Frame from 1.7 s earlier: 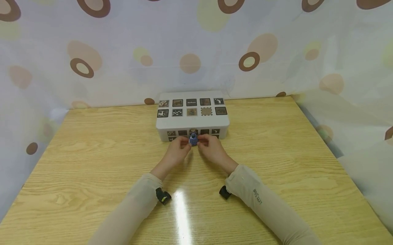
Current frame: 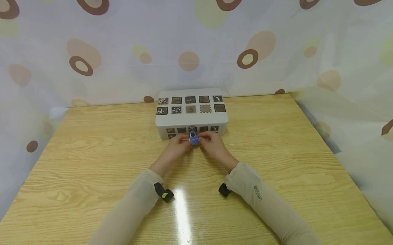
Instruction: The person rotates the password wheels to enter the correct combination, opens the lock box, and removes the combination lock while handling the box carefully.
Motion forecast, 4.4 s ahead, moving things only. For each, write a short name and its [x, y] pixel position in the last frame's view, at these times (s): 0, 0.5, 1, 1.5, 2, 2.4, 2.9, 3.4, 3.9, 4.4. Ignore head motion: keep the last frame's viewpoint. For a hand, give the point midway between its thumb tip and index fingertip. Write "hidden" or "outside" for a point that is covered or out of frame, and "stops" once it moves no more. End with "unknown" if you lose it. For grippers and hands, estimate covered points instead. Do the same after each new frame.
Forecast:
right hand: [203, 137] [203, 136] [202, 136] [203, 136] [203, 137] [203, 136] [199, 137] [196, 140] stops

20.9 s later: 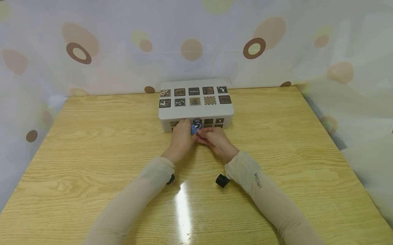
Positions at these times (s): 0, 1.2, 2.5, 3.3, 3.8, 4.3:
blue combination padlock: [195, 129] [202, 131] [232, 138] [238, 138] stops
left hand: [198, 130] [205, 132] [233, 136] [236, 141] unknown
right hand: [203, 131] [210, 133] [239, 135] [244, 135] stops

